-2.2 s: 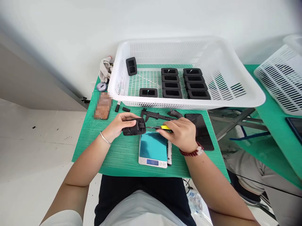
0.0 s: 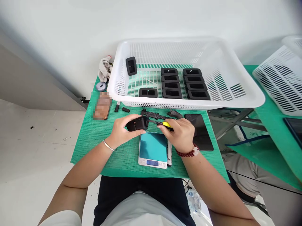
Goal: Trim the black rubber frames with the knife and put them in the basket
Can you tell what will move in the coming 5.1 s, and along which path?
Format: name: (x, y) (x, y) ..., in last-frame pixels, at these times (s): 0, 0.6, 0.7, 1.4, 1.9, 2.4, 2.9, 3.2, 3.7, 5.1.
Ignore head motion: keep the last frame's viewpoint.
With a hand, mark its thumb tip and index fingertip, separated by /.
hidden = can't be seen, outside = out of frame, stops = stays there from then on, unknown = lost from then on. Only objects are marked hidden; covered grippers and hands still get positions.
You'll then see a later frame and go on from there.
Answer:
left hand: (145, 133)/(141, 118) (145, 133)/(140, 119) (145, 133)/(142, 119) (144, 133)/(143, 117) (145, 134)/(144, 119) (145, 133)/(144, 118) (145, 131)/(142, 117) (144, 130)/(141, 117) (145, 134)/(139, 117) (141, 123)/(140, 118)

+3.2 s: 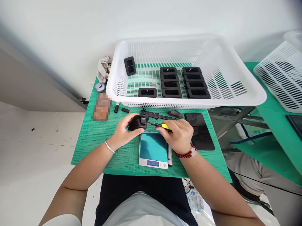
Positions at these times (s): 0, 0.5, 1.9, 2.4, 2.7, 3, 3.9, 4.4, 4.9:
left hand: (144, 131)/(141, 117) (145, 134)/(138, 118) (140, 123)/(140, 118) (140, 123)/(137, 115) (138, 123)/(136, 115) (137, 124)/(138, 118) (137, 122)/(137, 119) (138, 125)/(140, 120) (136, 122)/(133, 113)

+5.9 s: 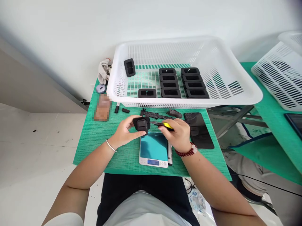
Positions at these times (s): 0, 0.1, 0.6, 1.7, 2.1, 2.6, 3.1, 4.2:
left hand: (145, 134)/(143, 119) (145, 134)/(145, 120) (146, 136)/(147, 122) (147, 137)/(150, 124) (147, 137)/(149, 123) (147, 137)/(151, 124) (146, 137)/(148, 122) (146, 137)/(147, 122)

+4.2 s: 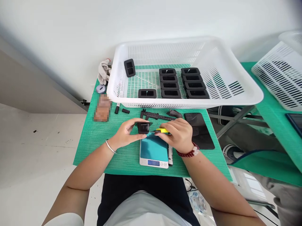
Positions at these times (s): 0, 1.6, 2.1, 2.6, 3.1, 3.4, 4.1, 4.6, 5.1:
black rubber frame: (143, 127) (125, 115) (125, 116) (128, 119) (132, 117) (127, 115) (132, 121) (134, 124) (133, 121)
black caliper: (154, 116) (154, 116) (154, 116) (154, 116) (155, 115) (156, 113) (148, 131) (148, 129) (146, 127)
left hand: (146, 137)/(147, 122) (129, 116)/(124, 105) (127, 114)/(125, 106) (126, 112)/(132, 110) (127, 111)/(130, 108) (122, 110)/(128, 108) (124, 112)/(136, 111) (126, 119)/(138, 114) (134, 122)/(138, 115)

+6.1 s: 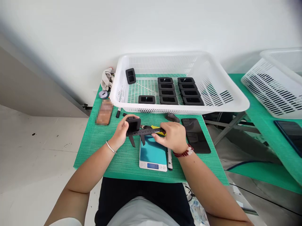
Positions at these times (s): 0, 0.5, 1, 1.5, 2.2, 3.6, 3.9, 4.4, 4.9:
black rubber frame: (133, 125) (132, 123) (135, 120) (136, 121) (134, 122) (136, 120) (135, 120) (132, 118) (131, 123)
black caliper: (145, 131) (145, 129) (146, 126) (146, 127) (156, 119) (158, 118) (161, 113) (158, 118) (159, 116)
left hand: (127, 120)/(138, 119) (135, 121)/(136, 118) (129, 118)/(134, 113) (124, 115)/(135, 114) (127, 127)/(131, 118) (133, 128)/(130, 120) (123, 117)/(133, 115) (121, 113)/(132, 114) (124, 112)/(135, 119)
right hand: (151, 133)/(164, 135) (152, 131)/(164, 132) (156, 128)/(160, 128) (160, 127)/(157, 123) (161, 124)/(171, 126) (160, 124)/(169, 127) (164, 122)/(169, 122) (162, 123)/(168, 125) (161, 124)/(165, 120)

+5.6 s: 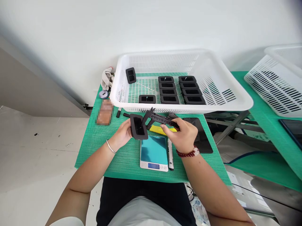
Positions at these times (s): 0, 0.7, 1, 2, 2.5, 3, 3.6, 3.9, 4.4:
black rubber frame: (138, 126) (145, 128) (145, 128) (126, 120) (133, 127) (124, 119) (133, 122) (138, 126) (146, 127)
black caliper: (161, 119) (159, 117) (158, 121) (152, 119) stops
dark sandpaper piece: (173, 116) (173, 116) (173, 116) (173, 116) (173, 116) (178, 116) (165, 117) (158, 124) (162, 125)
left hand: (134, 119)/(140, 122) (144, 134)/(136, 126) (145, 134)/(139, 127) (120, 112)/(131, 112) (132, 120)/(135, 119) (127, 118)/(121, 119) (136, 122)/(132, 118) (141, 125)/(138, 119) (143, 125)/(141, 120)
right hand: (162, 123)/(170, 124) (161, 124)/(165, 123) (158, 126)/(167, 128) (167, 119)/(166, 119) (167, 115)/(176, 120) (174, 115)/(176, 121) (166, 119)/(161, 116) (164, 124)/(156, 121) (155, 124)/(157, 126)

